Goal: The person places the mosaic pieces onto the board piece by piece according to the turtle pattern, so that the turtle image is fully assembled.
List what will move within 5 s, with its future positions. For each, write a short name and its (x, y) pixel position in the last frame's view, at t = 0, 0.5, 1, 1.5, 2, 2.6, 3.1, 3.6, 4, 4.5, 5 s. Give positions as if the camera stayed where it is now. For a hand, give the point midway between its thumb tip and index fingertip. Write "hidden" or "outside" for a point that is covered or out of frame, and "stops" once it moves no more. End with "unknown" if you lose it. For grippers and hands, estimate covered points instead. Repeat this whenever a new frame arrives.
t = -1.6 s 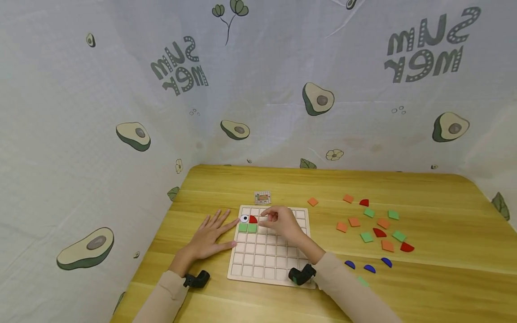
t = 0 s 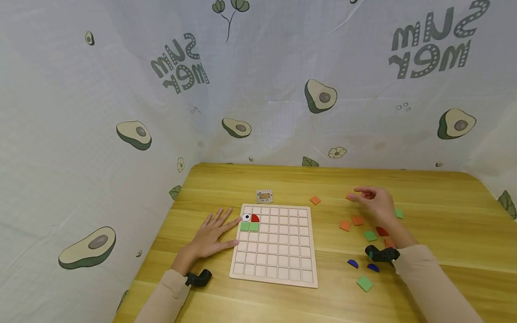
red quarter-circle tile: (368, 201) (368, 201) (368, 200) (367, 200) (366, 200) (364, 196) (349, 194) (325, 196) (303, 204) (277, 215) (267, 224)
right hand: (364, 194) (377, 196) (380, 201) (379, 202) (380, 203) (378, 199) (363, 196) (338, 198) (316, 206) (288, 219) (277, 227)

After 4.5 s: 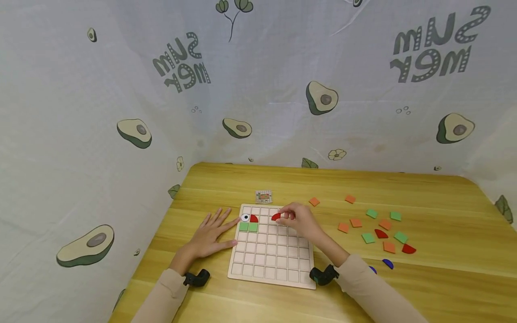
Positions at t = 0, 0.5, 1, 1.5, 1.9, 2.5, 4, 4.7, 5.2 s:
red quarter-circle tile: (276, 216) (267, 225) (263, 228) stops
right hand: (287, 220) (276, 227) (273, 232) (272, 231) (272, 231) (273, 231) (334, 227) (373, 231) (382, 238)

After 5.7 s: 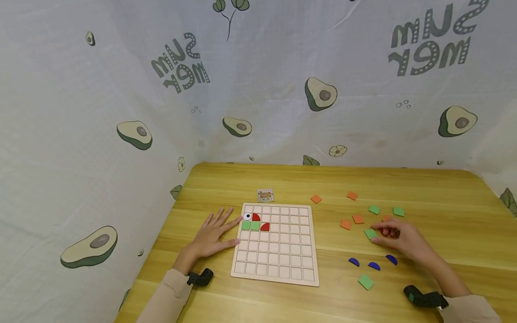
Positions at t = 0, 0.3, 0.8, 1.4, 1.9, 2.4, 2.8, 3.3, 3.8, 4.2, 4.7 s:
green square tile: (371, 234) (370, 234) (369, 234) (369, 232) (361, 223) (340, 219) (319, 219) (292, 221) (279, 224) (275, 227) (275, 228)
right hand: (384, 236) (383, 236) (384, 237) (383, 235) (375, 228) (353, 224) (333, 223) (304, 226) (289, 228) (285, 229) (285, 230)

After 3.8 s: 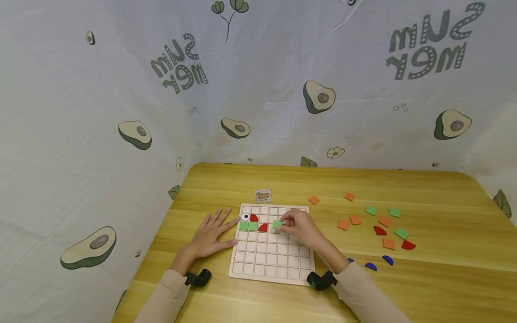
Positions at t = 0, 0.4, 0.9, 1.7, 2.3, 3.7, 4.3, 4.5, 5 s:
right hand: (288, 228) (284, 230) (283, 230) (284, 231) (301, 213) (324, 200) stops

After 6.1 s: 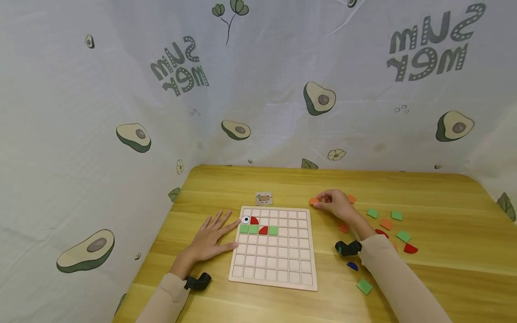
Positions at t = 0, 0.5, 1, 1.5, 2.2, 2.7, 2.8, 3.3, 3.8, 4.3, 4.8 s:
orange square tile: (314, 201) (311, 203) (301, 212) (290, 223) (284, 231) stops
right hand: (326, 203) (322, 205) (312, 215) (301, 227) (294, 235) (293, 234) (293, 235) (294, 234) (306, 228) (336, 226) (374, 230)

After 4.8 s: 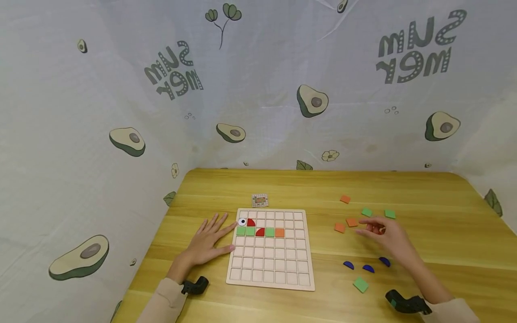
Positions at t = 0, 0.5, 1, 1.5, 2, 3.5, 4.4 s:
red quarter-circle tile: (376, 231) (375, 231) (376, 232) (375, 232) (375, 231) (339, 227) (298, 230)
right hand: (368, 228) (384, 233) (387, 235) (388, 236) (388, 237) (348, 232) (307, 234)

